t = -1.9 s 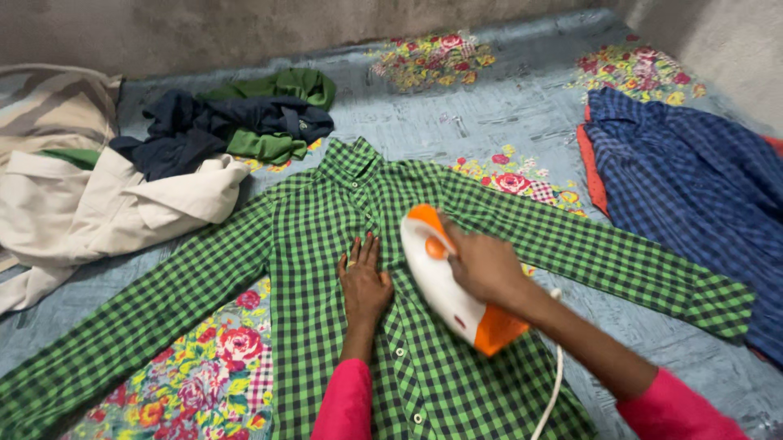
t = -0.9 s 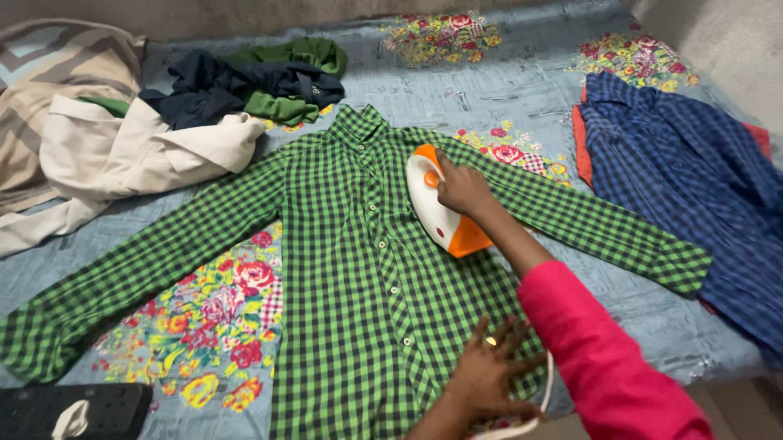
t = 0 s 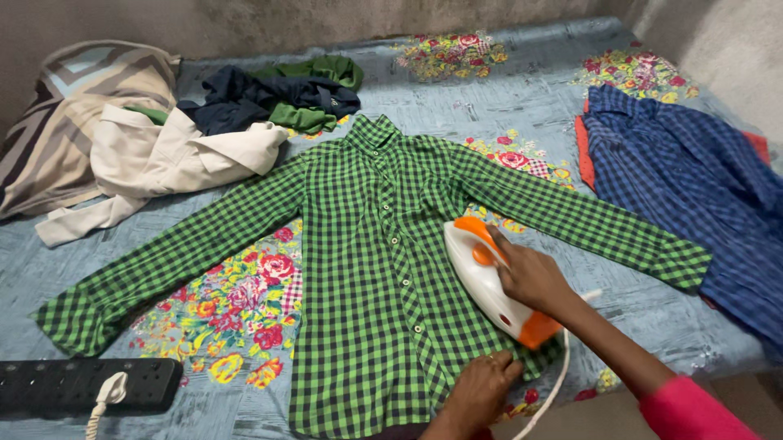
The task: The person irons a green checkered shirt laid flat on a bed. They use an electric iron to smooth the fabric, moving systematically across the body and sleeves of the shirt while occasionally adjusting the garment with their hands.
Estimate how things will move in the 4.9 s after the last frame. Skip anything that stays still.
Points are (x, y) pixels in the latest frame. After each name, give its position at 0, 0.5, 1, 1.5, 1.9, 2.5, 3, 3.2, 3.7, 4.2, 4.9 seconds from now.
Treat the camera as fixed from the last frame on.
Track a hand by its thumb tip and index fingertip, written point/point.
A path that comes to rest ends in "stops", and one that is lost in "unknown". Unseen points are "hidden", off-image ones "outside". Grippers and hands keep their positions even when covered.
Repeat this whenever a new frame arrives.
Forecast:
orange and white electric iron: (495, 280) (456, 224) (467, 318) (440, 269) (429, 243) (444, 282) (444, 286) (434, 264) (425, 236) (452, 302) (423, 214)
left hand: (505, 384)/(514, 372) (499, 368)/(495, 360) (385, 316)/(382, 286) (393, 303)/(381, 269) (395, 290)/(373, 259) (393, 291)/(371, 263) (393, 291)/(371, 264) (398, 288)/(370, 262) (403, 295)/(371, 263) (399, 291)/(375, 266) (375, 260)/(366, 260)
right hand: (502, 268)/(493, 222) (457, 209)/(455, 171) (468, 299)/(461, 250) (441, 252)/(437, 211) (426, 227)/(425, 189) (437, 264)/(439, 219) (441, 271)/(442, 224) (432, 249)/(431, 206) (421, 220)/(420, 180) (449, 284)/(448, 234) (420, 202)/(422, 165)

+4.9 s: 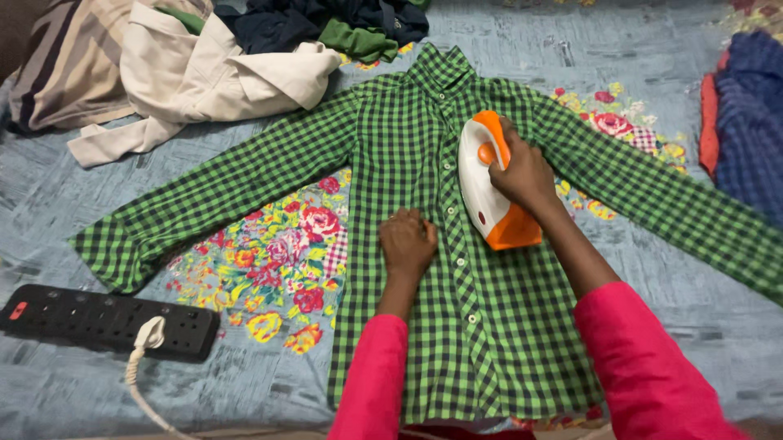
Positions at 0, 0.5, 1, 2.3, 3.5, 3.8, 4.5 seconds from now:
orange and white electric iron: (494, 181) (489, 141) (485, 140) (496, 137) (505, 120) (508, 149) (509, 177)
left hand: (427, 225)/(416, 224) (433, 209)/(408, 175) (431, 207)/(405, 174) (431, 203)/(406, 170) stops
right hand: (493, 166)/(503, 119) (490, 124)/(500, 79) (487, 122)/(495, 76) (498, 120)/(511, 75) (510, 105)/(518, 58) (507, 131)/(517, 84) (512, 161)/(520, 112)

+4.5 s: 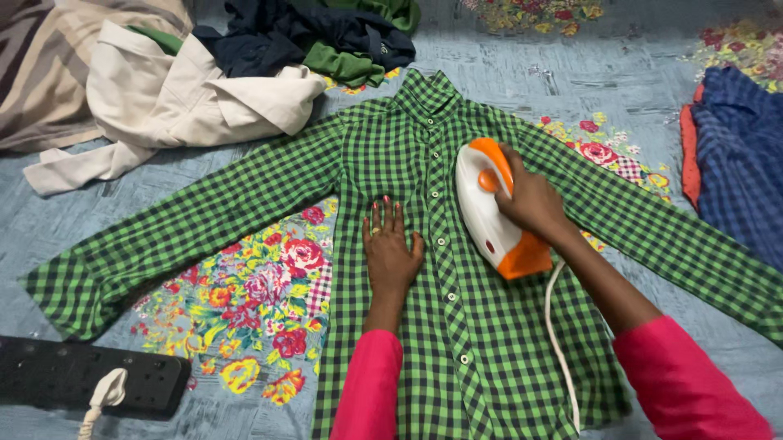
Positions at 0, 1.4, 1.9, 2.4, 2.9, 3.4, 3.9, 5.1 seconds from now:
orange and white electric iron: (497, 208) (516, 291) (491, 218) (530, 367) (482, 242) (489, 268) (574, 417) (535, 311)
left hand: (415, 232)/(394, 202) (403, 259)/(387, 224) (388, 269)/(357, 238) (389, 274)/(361, 243) (388, 269)/(360, 242) (389, 269)/(363, 241) (386, 270)/(362, 242) (396, 281)/(369, 245)
right hand: (500, 192)/(507, 144) (520, 279)/(526, 221) (493, 206)/(506, 154) (535, 350)/(544, 285) (482, 229)/(494, 179) (492, 253)/(504, 199) (586, 408)/(597, 338) (537, 282)/(555, 235)

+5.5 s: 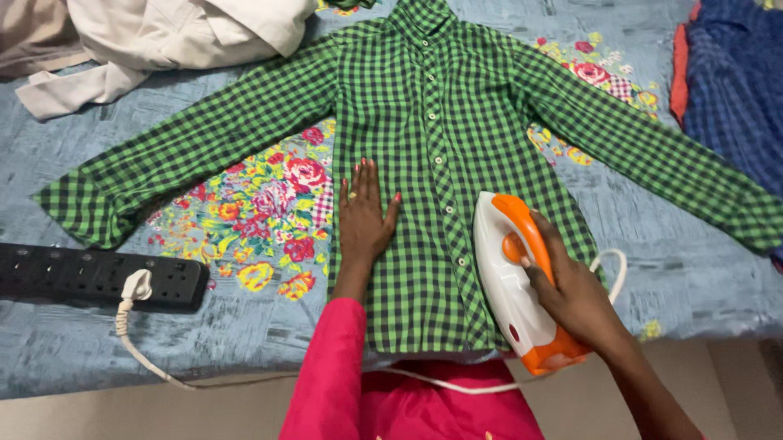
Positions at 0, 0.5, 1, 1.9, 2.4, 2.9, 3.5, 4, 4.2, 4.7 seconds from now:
orange and white electric iron: (522, 281) (496, 197) (486, 159) (495, 295) (422, 233) (413, 148) (410, 85) (405, 68) (408, 88) (402, 137)
left hand: (397, 197)/(370, 164) (396, 197)/(374, 169) (393, 191)/(366, 162) (388, 223)/(374, 189) (359, 212)/(333, 183) (390, 222)/(373, 188) stops
right hand: (525, 263)/(538, 213) (498, 172)/(509, 127) (486, 135)/(498, 92) (498, 276)/(501, 212) (415, 203)/(421, 156) (409, 117)/(423, 74) (407, 49)/(425, 13) (402, 35)/outside (401, 52)/(417, 16) (397, 107)/(410, 64)

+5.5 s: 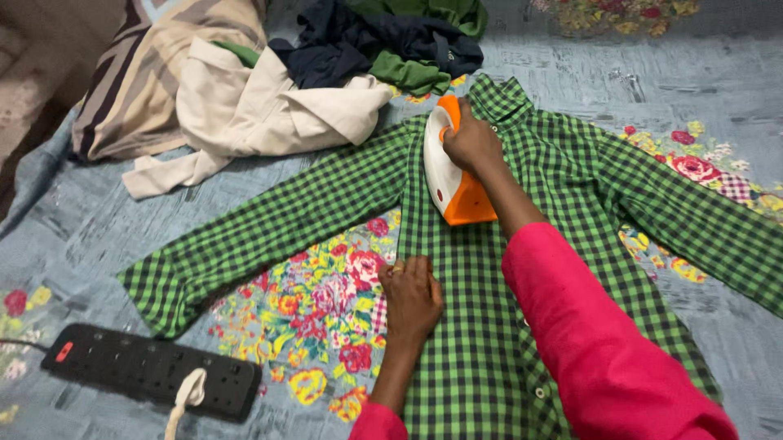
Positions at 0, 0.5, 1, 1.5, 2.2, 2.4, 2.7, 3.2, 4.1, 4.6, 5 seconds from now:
orange and white electric iron: (454, 161) (455, 161) (461, 229) (466, 234) (451, 160) (448, 157) (449, 179) (460, 235) (468, 206) (463, 157) (446, 154)
left hand: (431, 275)/(428, 268) (431, 278)/(426, 269) (433, 295)/(424, 273) (430, 302)/(431, 270) (423, 308)/(437, 259) (422, 307)/(437, 264) (427, 306)/(438, 271) (427, 300)/(436, 284) (434, 289)/(418, 254) (438, 291)/(418, 255) (441, 291)/(419, 255)
right hand: (448, 130)/(466, 95) (448, 130)/(463, 95) (454, 200)/(468, 159) (463, 206)/(474, 163) (446, 128)/(460, 94) (444, 127)/(458, 93) (445, 148)/(466, 109) (453, 205)/(472, 162) (461, 190)/(457, 147) (469, 146)/(452, 119) (453, 143)/(433, 123)

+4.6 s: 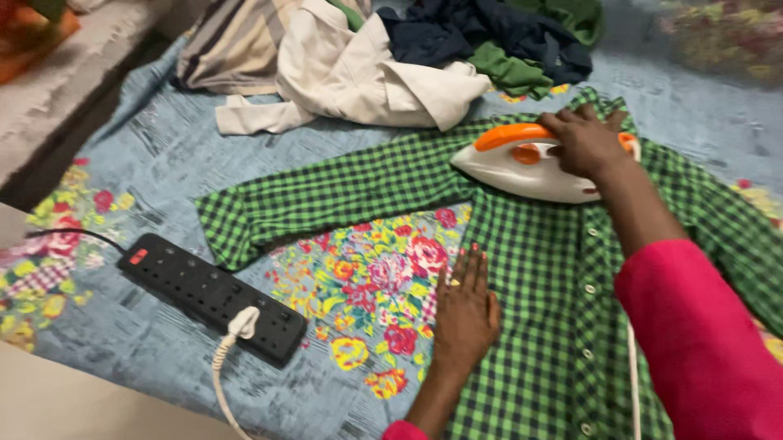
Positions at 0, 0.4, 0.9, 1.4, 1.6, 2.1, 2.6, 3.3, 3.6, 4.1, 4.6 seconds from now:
orange and white electric iron: (543, 164) (526, 156) (446, 163) (354, 182) (317, 190) (330, 176) (510, 134) (421, 141) (331, 169) (322, 171) (311, 183)
left hand: (492, 293)/(479, 253) (495, 293)/(480, 252) (493, 293)/(480, 252) (496, 302)/(483, 259) (488, 299)/(477, 257) (485, 297)/(473, 255) (492, 293)/(479, 253) (497, 294)/(482, 256) (519, 301)/(501, 259) (457, 274)/(497, 258) (499, 296)/(492, 256)
right hand: (553, 153)/(542, 122) (536, 147)/(521, 122) (453, 151)/(432, 130) (351, 167)/(327, 156) (306, 171)/(288, 161) (323, 154)/(303, 145) (522, 115)/(506, 99) (422, 124)/(407, 105) (321, 151)/(305, 132) (322, 152)/(301, 140) (303, 164)/(286, 148)

